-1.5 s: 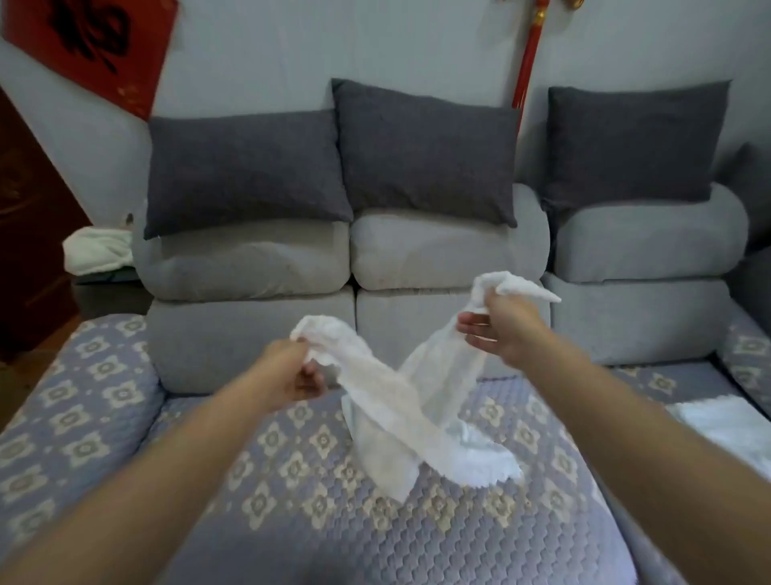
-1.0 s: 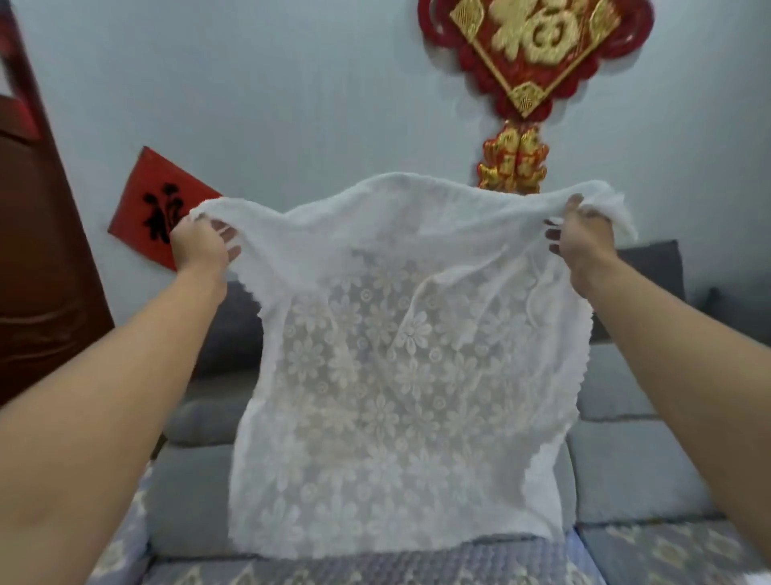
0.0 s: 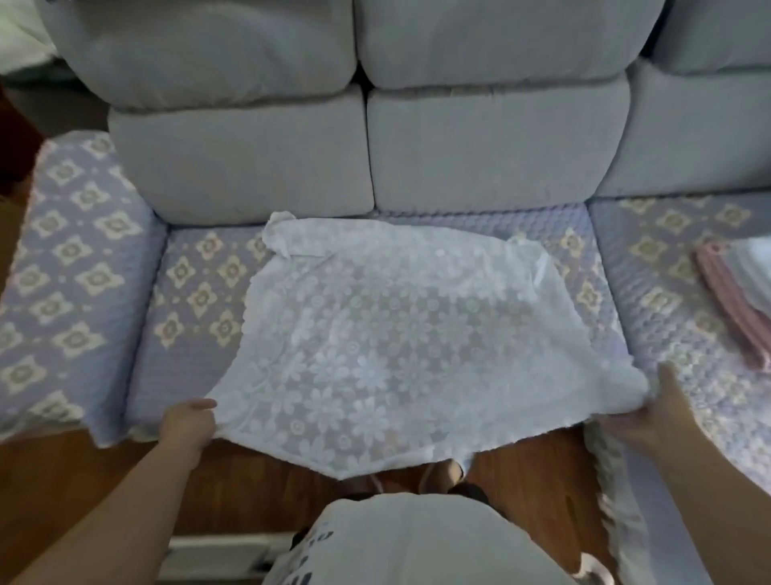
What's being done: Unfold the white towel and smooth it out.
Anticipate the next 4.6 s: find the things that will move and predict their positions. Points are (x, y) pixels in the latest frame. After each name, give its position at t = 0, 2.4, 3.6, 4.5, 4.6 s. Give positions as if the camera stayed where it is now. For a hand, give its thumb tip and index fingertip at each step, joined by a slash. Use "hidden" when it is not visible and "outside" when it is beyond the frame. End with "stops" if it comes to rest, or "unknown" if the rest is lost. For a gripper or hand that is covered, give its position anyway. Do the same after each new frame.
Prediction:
white floral lace towel: (410, 344) (401, 334) (376, 293) (428, 305) (436, 301)
left hand: (205, 422)/(215, 410) (239, 412)/(224, 416) (383, 344)/(406, 356) (388, 217)/(401, 246) (400, 202)/(415, 236)
right hand: (642, 360)/(617, 373) (647, 396)/(631, 400) (396, 350)/(389, 356) (425, 323)/(427, 301) (419, 308)/(430, 283)

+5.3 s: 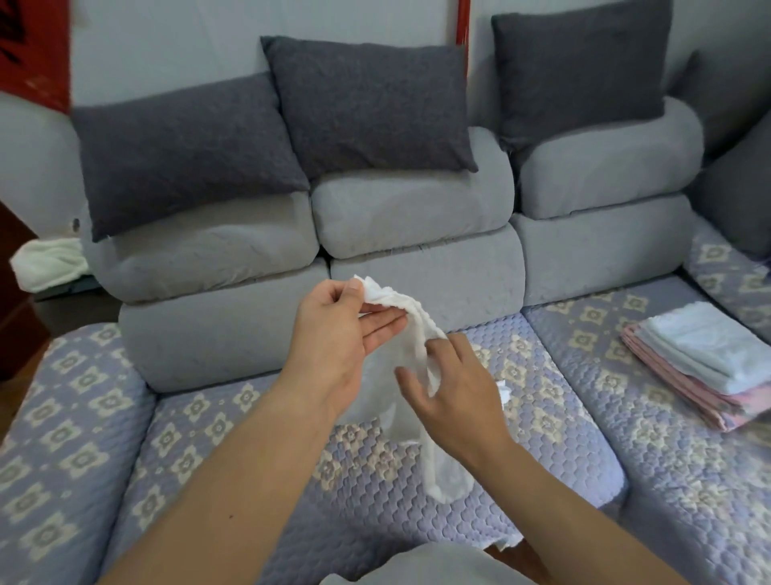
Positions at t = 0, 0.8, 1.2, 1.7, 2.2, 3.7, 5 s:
white floral lace towel: (398, 368) (410, 394) (410, 395) (464, 381) (506, 370) (287, 394) (301, 373)
left hand: (356, 279)/(369, 292) (341, 301)/(368, 295) (355, 307)/(354, 308) (417, 288)/(416, 300) (439, 290)/(443, 296) (322, 295)/(304, 293) (246, 275)/(232, 293)
right hand: (409, 363)/(423, 359) (474, 363)/(474, 362) (474, 358)/(471, 357) (522, 329)/(507, 292) (544, 300)/(552, 296) (312, 286)/(323, 272) (441, 316)/(426, 316)

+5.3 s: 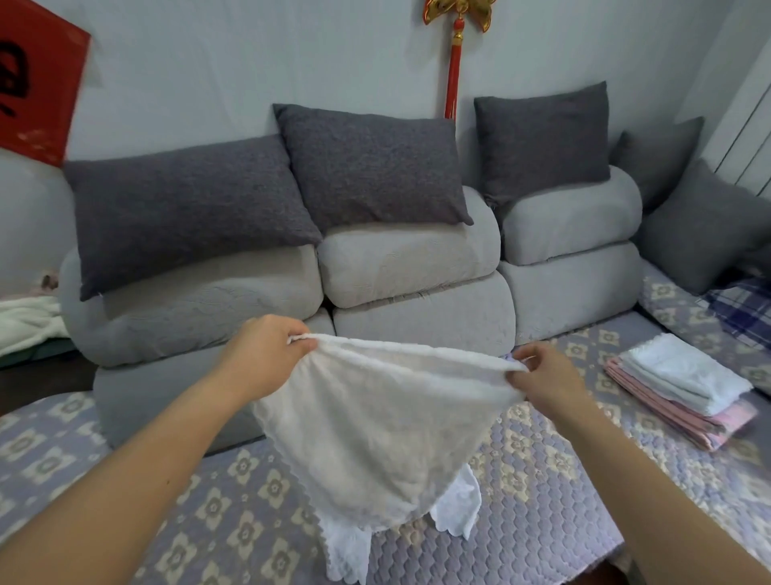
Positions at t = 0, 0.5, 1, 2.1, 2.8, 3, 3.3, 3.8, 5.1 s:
white floral lace towel: (379, 434) (392, 456) (392, 454) (404, 459) (384, 491) (378, 479) (375, 474) (380, 470) (455, 196)
left hand: (315, 336)/(312, 347) (327, 386)/(323, 396) (318, 372)/(319, 381) (364, 405)/(358, 407) (393, 428)/(392, 431) (379, 415)/(361, 417) (375, 403)/(363, 418) (378, 399)/(367, 417) outside
right hand: (512, 374)/(513, 359) (542, 373)/(529, 348) (535, 381)/(509, 382) (520, 364)/(508, 359) (399, 462)/(390, 446) (408, 433)/(407, 432) (429, 424)/(423, 428) (416, 431)/(420, 436) outside

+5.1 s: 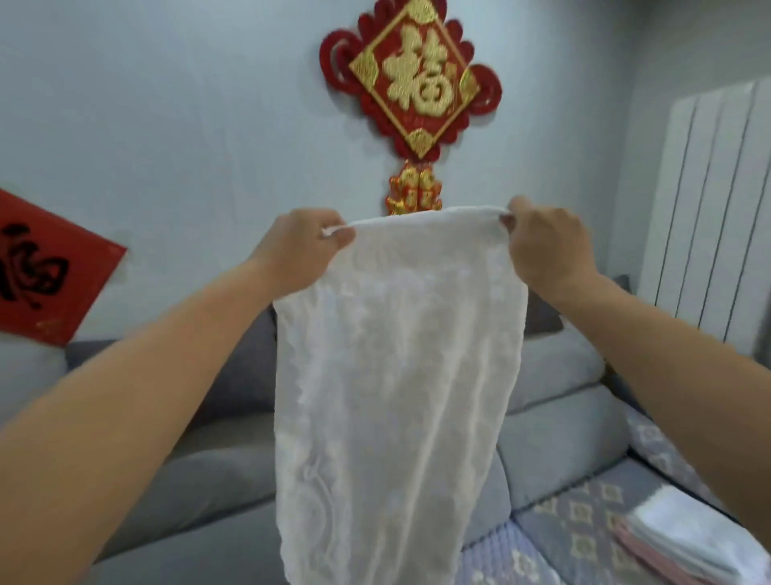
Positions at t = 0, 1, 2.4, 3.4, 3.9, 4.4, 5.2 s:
white floral lace towel: (395, 392) (677, 335) outside outside outside outside outside
left hand: (349, 229)/(346, 242) (589, 194)/(599, 202) outside outside outside outside outside
right hand: (514, 214)/(521, 226) outside/(767, 198) outside outside (485, 559)/(477, 550) (487, 546)/(489, 546) (483, 544)/(490, 537)

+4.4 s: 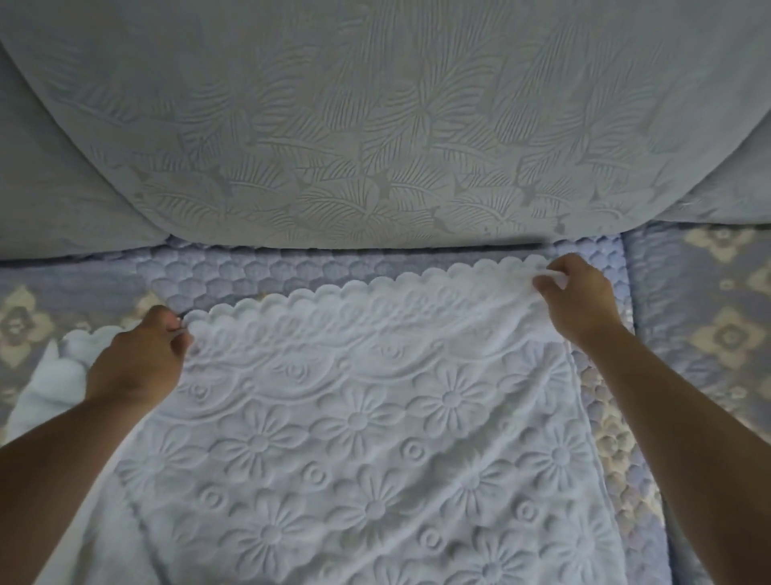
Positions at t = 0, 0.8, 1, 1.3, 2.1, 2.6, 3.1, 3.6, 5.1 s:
white floral lace towel: (349, 446) (361, 447) (347, 462) (237, 577) hidden hidden hidden hidden hidden
left hand: (185, 336)/(173, 331) (178, 325)/(167, 328) (151, 346)/(120, 335) outside unknown
right hand: (539, 275)/(545, 275) (531, 263)/(555, 255) (521, 274)/(526, 279) (439, 455)/(422, 446) unknown

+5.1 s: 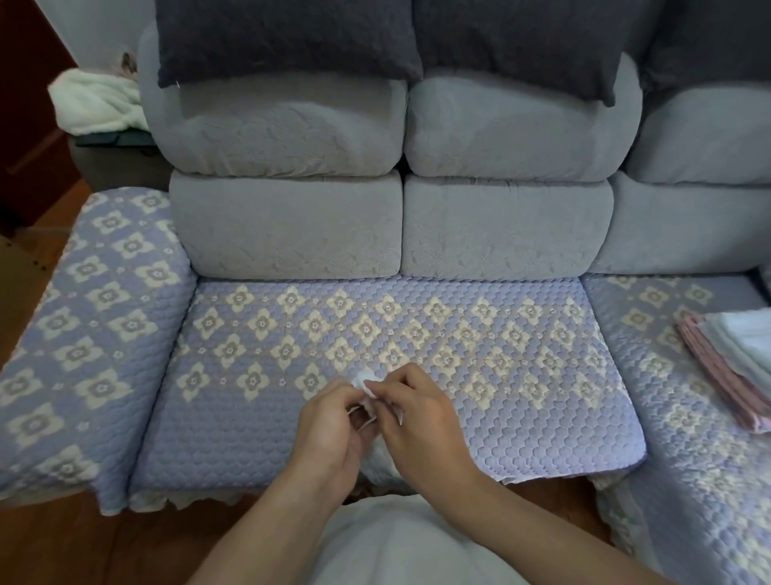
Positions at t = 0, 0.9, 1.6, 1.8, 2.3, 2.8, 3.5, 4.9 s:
white floral lace towel: (376, 440) (403, 383) (429, 259) (466, 239) (456, 257) (443, 270) (361, 249) (371, 363)
left hand: (372, 397)/(377, 385) (391, 254)/(403, 268) (425, 54)/(442, 65) (457, 2)/(472, 18) (461, 6)/(471, 28) outside (164, 8)/(183, 18) (209, 291)/(207, 277)
right hand: (372, 395)/(362, 384) (426, 429)/(415, 401) (495, 367)/(503, 356) (474, 361)/(470, 340) (510, 381)/(517, 383) (483, 338)/(475, 341) (477, 358)/(477, 357) (529, 387)/(512, 388)

